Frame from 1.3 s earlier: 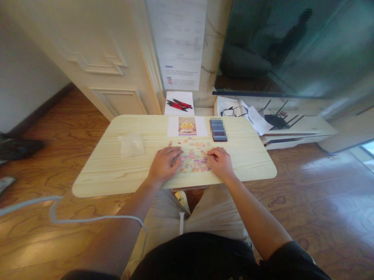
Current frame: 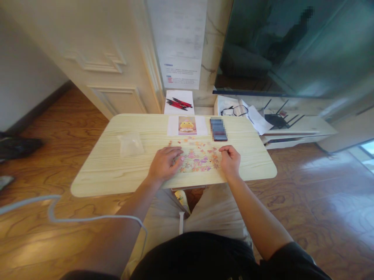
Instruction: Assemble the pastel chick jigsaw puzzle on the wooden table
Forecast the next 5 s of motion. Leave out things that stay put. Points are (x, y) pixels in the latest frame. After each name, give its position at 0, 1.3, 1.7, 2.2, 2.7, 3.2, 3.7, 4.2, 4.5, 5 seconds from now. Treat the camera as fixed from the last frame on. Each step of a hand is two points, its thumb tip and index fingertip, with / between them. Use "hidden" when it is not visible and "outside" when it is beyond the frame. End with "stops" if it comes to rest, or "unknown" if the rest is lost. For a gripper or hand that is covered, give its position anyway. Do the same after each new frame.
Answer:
left hand: (182, 158)/(184, 154) (182, 158)/(184, 155) (180, 158)/(182, 156) (181, 158)/(182, 156) (180, 158)/(182, 157) (180, 158)/(182, 157) (179, 157)/(182, 158) (172, 152)/(179, 155) stops
right hand: (224, 152)/(219, 151) (226, 160)/(223, 155) (216, 159)/(214, 157) (214, 161)/(208, 159) (211, 166)/(205, 163) (215, 163)/(207, 161) (216, 165)/(207, 164) (210, 168)/(206, 164) (212, 172)/(203, 169) (209, 173)/(205, 170)

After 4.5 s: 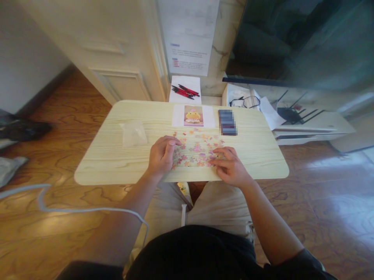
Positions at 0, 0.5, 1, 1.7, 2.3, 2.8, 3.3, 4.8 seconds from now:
left hand: (173, 141)/(181, 146) (175, 143)/(182, 148) (176, 142)/(183, 148) (175, 143)/(183, 148) (175, 143)/(182, 148) (172, 141)/(181, 147) (161, 137)/(175, 144) (146, 134)/(166, 140)
right hand: (219, 168)/(209, 164) (215, 168)/(211, 166) (213, 166)/(211, 164) (211, 166)/(208, 164) (204, 165)/(202, 163) (202, 168)/(201, 169) (185, 163)/(182, 163) (179, 158)/(179, 156)

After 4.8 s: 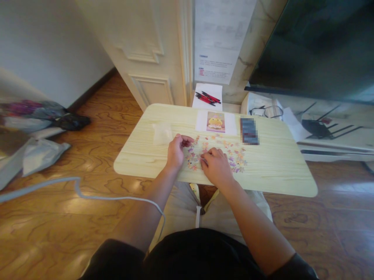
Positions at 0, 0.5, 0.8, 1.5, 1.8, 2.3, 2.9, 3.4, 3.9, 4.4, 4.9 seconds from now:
left hand: (177, 135)/(192, 142) (175, 134)/(190, 141) (175, 134)/(191, 141) (175, 134)/(191, 141) (175, 134)/(191, 141) (175, 134)/(190, 141) (193, 142)/(195, 139) (198, 149)/(202, 142) (202, 147)/(201, 145) (194, 140)/(192, 138) (197, 143)/(196, 142)
right hand: (202, 160)/(202, 158) (192, 172)/(191, 159) (192, 170)/(191, 159) (195, 169)/(195, 158) (189, 176)/(188, 160) (193, 173)/(192, 164) (206, 168)/(204, 161) (224, 160)/(221, 155) stops

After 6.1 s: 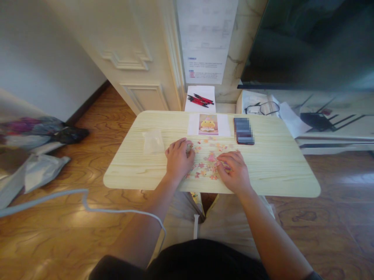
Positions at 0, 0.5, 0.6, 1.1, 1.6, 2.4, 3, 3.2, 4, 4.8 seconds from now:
left hand: (191, 151)/(192, 143) (193, 152)/(196, 146) (194, 153)/(197, 146) (196, 156)/(201, 150) (192, 152)/(193, 141) (192, 151)/(196, 144) stops

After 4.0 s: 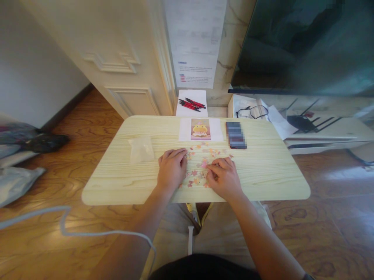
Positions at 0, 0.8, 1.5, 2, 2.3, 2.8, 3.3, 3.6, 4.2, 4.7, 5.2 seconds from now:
left hand: (185, 157)/(189, 152) (185, 157)/(188, 152) (186, 157)/(188, 152) (185, 157)/(188, 152) (185, 157)/(188, 152) (187, 155)/(189, 153) (190, 160)/(193, 155) (184, 159)/(189, 157) (179, 157)/(187, 159) stops
right hand: (211, 172)/(206, 171) (211, 171)/(206, 169) (213, 170)/(208, 172) (214, 170)/(209, 174) (214, 170)/(209, 173) (215, 170)/(211, 175) (221, 168)/(214, 168) (223, 156)/(216, 153) (216, 144)/(212, 145) (209, 143)/(209, 144) (212, 145)/(211, 146)

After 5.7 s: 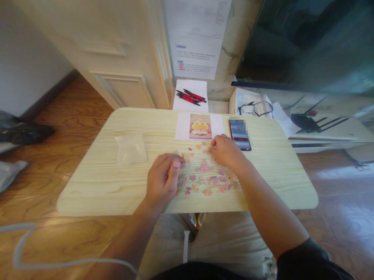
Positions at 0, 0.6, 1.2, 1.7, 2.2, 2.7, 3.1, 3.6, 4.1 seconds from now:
small pink jigsaw piece: (210, 148) (210, 171) (212, 171) (208, 170) stops
left hand: (178, 163)/(185, 166) (195, 180)/(205, 171) (195, 179)/(203, 171) (195, 182)/(208, 170) (195, 180)/(208, 168) (196, 181)/(208, 168) (195, 180)/(206, 167) (195, 179)/(204, 166) (195, 178)/(203, 164)
right hand: (212, 147)/(212, 146) (218, 171)/(210, 173) (218, 172)/(215, 172) (215, 171)/(211, 173) (211, 173)/(207, 173) (218, 176)/(210, 173) (217, 183)/(207, 178) stops

